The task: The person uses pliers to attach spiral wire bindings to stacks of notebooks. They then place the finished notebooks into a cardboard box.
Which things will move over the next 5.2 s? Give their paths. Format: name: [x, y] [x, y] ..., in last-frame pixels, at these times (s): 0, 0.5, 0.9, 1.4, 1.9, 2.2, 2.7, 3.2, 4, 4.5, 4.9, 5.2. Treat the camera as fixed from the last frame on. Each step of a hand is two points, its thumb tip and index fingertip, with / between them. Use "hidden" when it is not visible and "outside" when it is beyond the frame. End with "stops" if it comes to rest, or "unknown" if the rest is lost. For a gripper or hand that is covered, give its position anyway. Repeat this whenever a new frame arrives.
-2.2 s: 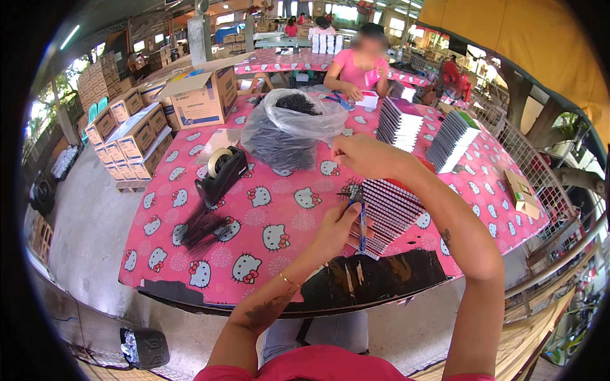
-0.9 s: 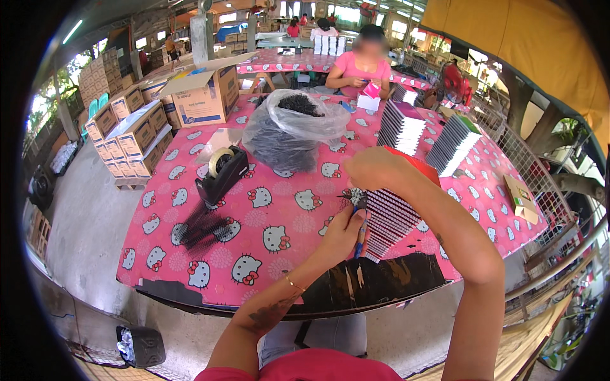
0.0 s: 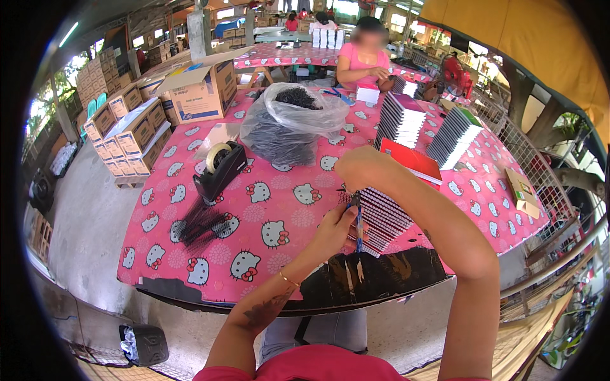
blue-handled pliers: [356, 215] [355, 217] [357, 216] [354, 216] [353, 222] [352, 224] [353, 225] [352, 229] [348, 228] stops
left hand: [355, 207]/[360, 210] [353, 210]/[357, 214] [356, 211]/[359, 215] [357, 209]/[361, 214] [352, 213]/[356, 217] [354, 213]/[359, 219] [353, 216]/[357, 221] [350, 218]/[356, 223] [351, 221]/[354, 225] [348, 221]/[351, 225] stops
right hand: [354, 182]/[352, 179] [350, 183]/[347, 180] [353, 183]/[349, 181] [356, 184]/[352, 182] [344, 191]/[344, 188] [346, 193]/[346, 191] [343, 191]/[344, 191] [341, 196]/[342, 196] [340, 196]/[342, 195] [341, 199]/[339, 198] [336, 201]/[333, 200] [337, 202]/[334, 201]

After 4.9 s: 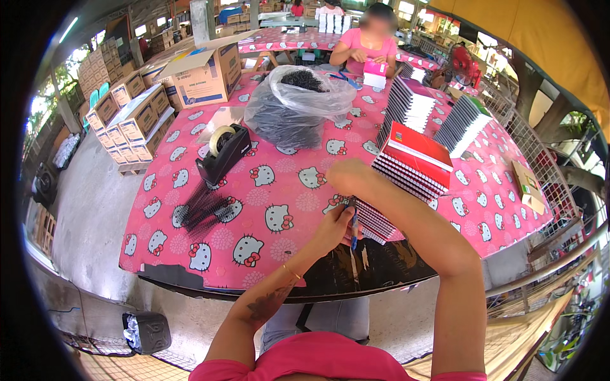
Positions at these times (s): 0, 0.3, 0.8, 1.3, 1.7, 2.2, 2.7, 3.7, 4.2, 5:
left hand: [351, 208]/[355, 212] [352, 209]/[355, 213] [352, 207]/[356, 213] [349, 214]/[352, 221] [350, 210]/[354, 215] [348, 215]/[352, 221] [347, 216]/[351, 224] [349, 217]/[351, 224] [348, 220]/[350, 226] [348, 223]/[351, 230]
right hand: [342, 186]/[339, 185] [343, 187]/[340, 185] [345, 186]/[341, 185] [343, 192]/[341, 189] [343, 191]/[340, 187] [341, 196]/[340, 191] [341, 194]/[339, 190] [333, 192]/[332, 190] [338, 196]/[337, 195] [330, 194]/[330, 193]

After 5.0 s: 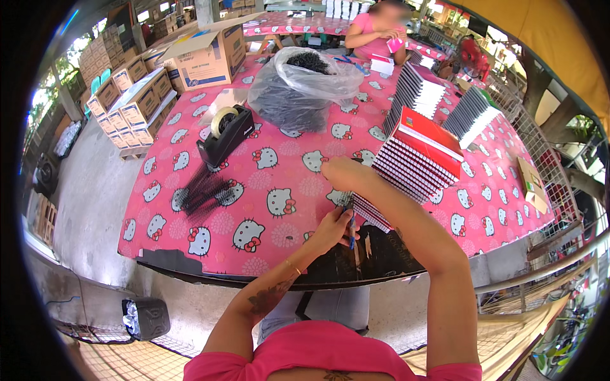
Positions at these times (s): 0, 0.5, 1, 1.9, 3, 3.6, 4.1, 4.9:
blue-handled pliers: [350, 214] [348, 214] [348, 217] [347, 218] [348, 222] [346, 221] [346, 223] [299, 192]
left hand: [351, 209]/[353, 217] [351, 207]/[353, 214] [350, 207]/[351, 214] [349, 208]/[352, 215] [347, 213]/[350, 221] [348, 209]/[352, 217] [347, 211]/[351, 219] [282, 176]/[309, 182]
right hand: [333, 179]/[333, 178] [342, 186]/[339, 183] [344, 188]/[339, 187] [342, 191]/[339, 190] [339, 196]/[338, 195] [338, 195]/[335, 193] [337, 197]/[334, 196] [302, 137]/[305, 132]

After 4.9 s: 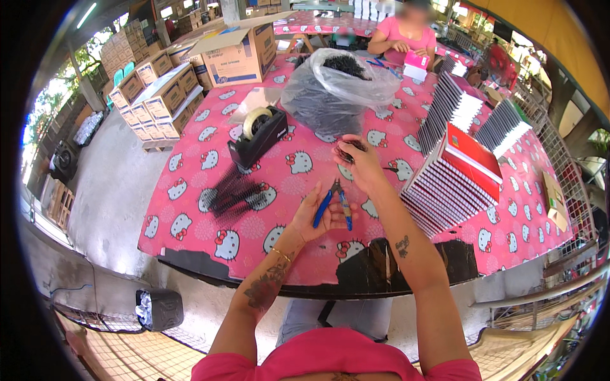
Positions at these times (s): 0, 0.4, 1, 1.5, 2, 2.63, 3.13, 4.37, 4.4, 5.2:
blue-handled pliers: [335, 200] [329, 200] [337, 202] [335, 197] [331, 199] [329, 197] [331, 197] [411, 190] [411, 188] [413, 197]
bunch of black wire offcuts: [350, 150] [351, 113] hidden hidden hidden hidden hidden hidden hidden hidden
left hand: [318, 183]/[345, 191] [319, 186]/[339, 194] [332, 190]/[344, 200] [318, 181]/[346, 189] [317, 184]/[340, 189] [318, 185]/[337, 190] [324, 189]/[337, 196] [414, 193]/[413, 177] [414, 193]/[414, 177] [410, 194]/[414, 186]
right hand: [340, 144]/[344, 139] [358, 96]/[355, 102] [380, 51]/[372, 52] [376, 39]/[377, 47] [375, 34]/[366, 21] [394, 309]/[389, 257] [418, 332]/[422, 277] [442, 187]/[438, 134] [442, 187]/[438, 131] [442, 182]/[431, 149]

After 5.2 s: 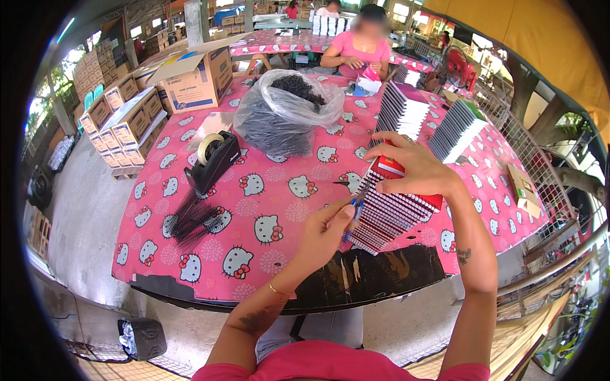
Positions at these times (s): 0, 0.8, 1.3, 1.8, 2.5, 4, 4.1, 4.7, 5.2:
blue-handled pliers: [355, 209] [352, 213] [355, 214] [350, 217] [349, 217] [344, 222] [345, 221] [348, 223] [341, 215]
left hand: [349, 206]/[356, 198] [343, 206]/[354, 211] [342, 209]/[353, 211] [341, 214]/[349, 213] [339, 209]/[351, 214] [333, 214]/[346, 221] [332, 213]/[346, 218] [334, 219]/[348, 218] [342, 220]/[341, 204]

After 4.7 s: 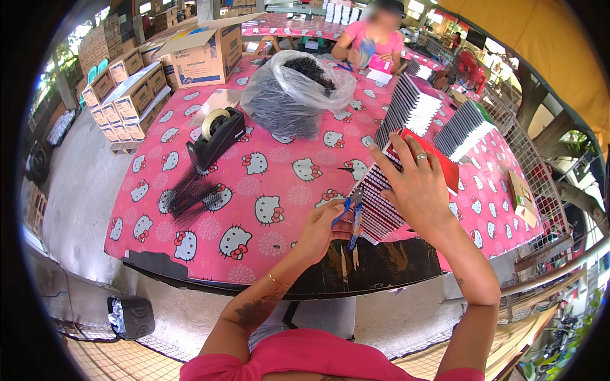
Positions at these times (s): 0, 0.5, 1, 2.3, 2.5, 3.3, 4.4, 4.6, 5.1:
blue-handled pliers: [353, 210] [347, 201] [347, 208] [348, 204] [345, 212] [342, 215] [342, 208] [343, 208] [339, 212]
left hand: [339, 204]/[353, 204] [348, 205]/[347, 189] [341, 202]/[349, 198] [340, 207]/[344, 201] [339, 210]/[349, 209] [331, 207]/[343, 212] [335, 212]/[342, 208] [337, 214]/[337, 201] [336, 215]/[343, 218]

